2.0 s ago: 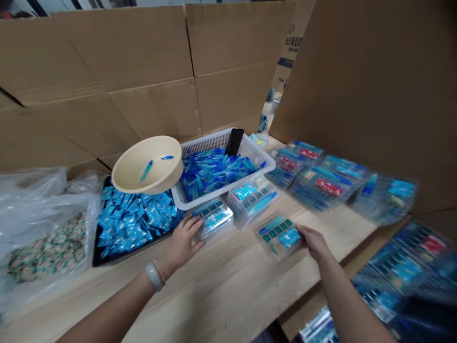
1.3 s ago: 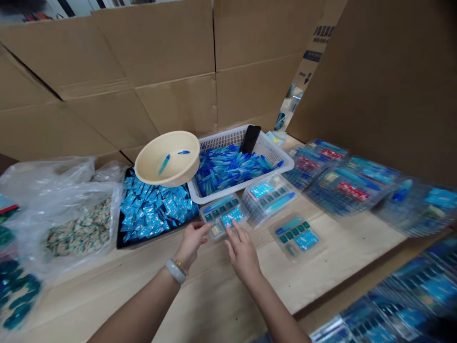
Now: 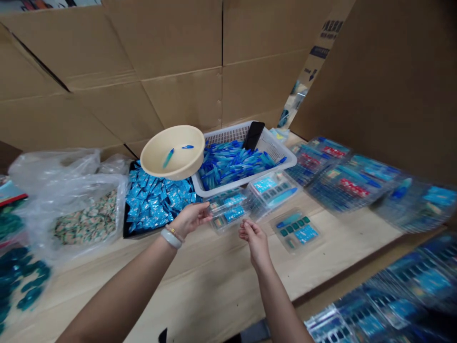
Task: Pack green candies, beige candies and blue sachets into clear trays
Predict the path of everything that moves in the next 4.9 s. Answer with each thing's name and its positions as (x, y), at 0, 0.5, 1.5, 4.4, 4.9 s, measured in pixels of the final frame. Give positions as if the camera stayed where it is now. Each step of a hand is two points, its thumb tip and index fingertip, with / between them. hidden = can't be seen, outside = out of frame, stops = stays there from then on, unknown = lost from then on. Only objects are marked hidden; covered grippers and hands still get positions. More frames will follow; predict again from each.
short stack of filled trays with blue sachets: (230, 210) (228, 209) (223, 216) (283, 223) (283, 223)
tall stack of filled trays with blue sachets: (271, 193) (271, 193) (271, 193) (261, 190) (267, 184)
left hand: (210, 204)/(211, 205) (215, 215)/(211, 206) (204, 223)/(203, 213) unknown
right hand: (245, 222)/(244, 221) (234, 216)/(239, 221) (228, 235)/(230, 235) (287, 176)/(281, 181) (298, 167)/(287, 173)

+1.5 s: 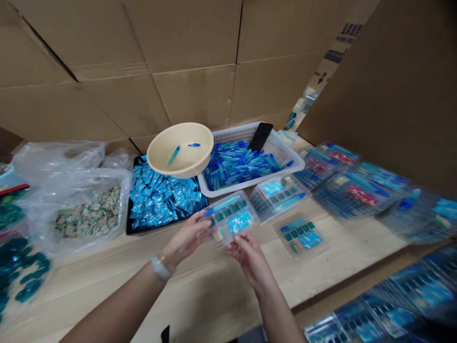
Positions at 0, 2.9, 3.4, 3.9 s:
short stack of filled trays with blue sachets: (232, 218) (296, 230) stops
tall stack of filled trays with blue sachets: (278, 196) (267, 193) (275, 187) outside
right hand: (237, 239)/(238, 238) (295, 180)/(289, 185) (308, 172)/(296, 177) outside

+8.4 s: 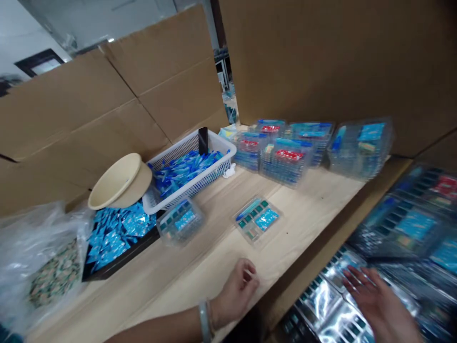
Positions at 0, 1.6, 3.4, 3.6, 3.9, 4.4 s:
left hand: (259, 283)/(257, 278) (180, 228)/(180, 208) (180, 232)/(182, 205) (184, 235)/(184, 209) (196, 239)/(196, 217) (229, 232)/(229, 226)
right hand: (367, 268)/(364, 273) (184, 242)/(184, 229) (196, 235)/(194, 230) (203, 237)/(205, 229) (243, 233)/(253, 219) (261, 206)/(269, 198)

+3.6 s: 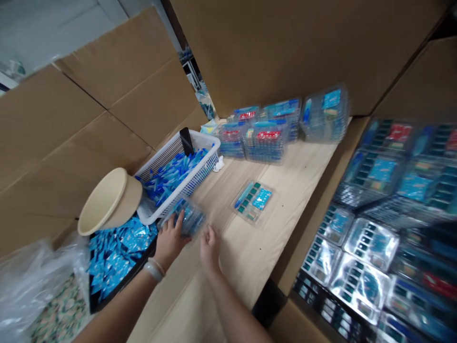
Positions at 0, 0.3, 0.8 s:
short stack of filled trays with blue sachets: (185, 219) (179, 220) (175, 220)
left hand: (187, 236)/(182, 210) (200, 236)/(195, 214) (230, 219)/(229, 215)
right hand: (207, 232)/(207, 224) (243, 216)/(249, 202) (253, 188)/(259, 179)

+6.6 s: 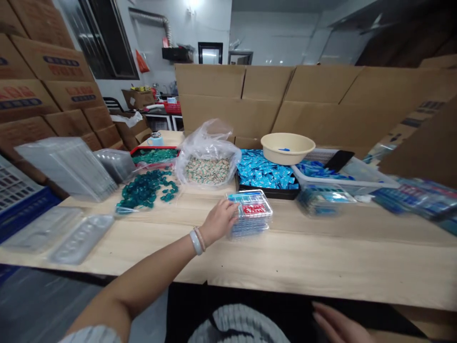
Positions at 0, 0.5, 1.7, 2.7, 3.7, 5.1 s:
stack of filled trays with red sachets: (248, 212) (248, 210) (249, 212) (267, 213) (274, 202) (274, 202)
small stack of empty clear trays: (83, 238) (83, 238) (83, 238) (83, 238) (83, 238) (137, 249)
left hand: (238, 218)/(241, 207) (236, 222)/(227, 194) (240, 217)/(232, 194) (263, 192)/(267, 197) (213, 180)/(236, 186) (139, 259)/(135, 235)

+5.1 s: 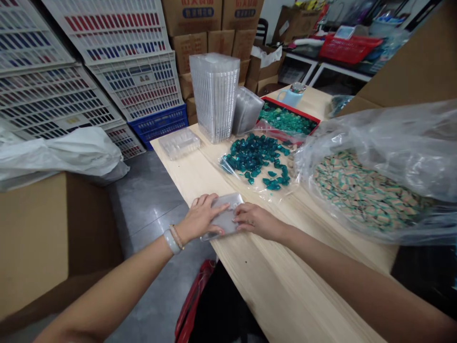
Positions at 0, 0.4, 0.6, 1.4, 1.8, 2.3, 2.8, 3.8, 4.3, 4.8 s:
small stack of empty clear trays: (224, 215) (220, 210) (227, 210) (227, 208) (230, 206) (226, 207) (236, 205) (223, 201) (230, 202) (228, 201)
empty clear tray: hidden (233, 218) (279, 228) (296, 230) (296, 230) (296, 230) hidden hidden hidden hidden
empty clear tray: hidden hidden hidden hidden (235, 213) (254, 256) (297, 239) (290, 234) stops
left hand: (224, 234)/(230, 205) (222, 232)/(226, 231) (220, 219)/(220, 196) (226, 227)/(232, 207) (225, 226)/(229, 214) (255, 278)/(260, 272) (234, 226)/(238, 195) (217, 210)/(212, 175) (228, 221)/(236, 197) (227, 218)/(236, 197)
right hand: (237, 228)/(232, 224) (232, 228)/(231, 228) (268, 239)/(265, 242) (236, 222)/(235, 224) (236, 223)/(233, 223) (299, 276)/(298, 266) (286, 242)/(281, 232) (251, 228)/(243, 229) (244, 229)/(243, 228) (233, 216)/(231, 218)

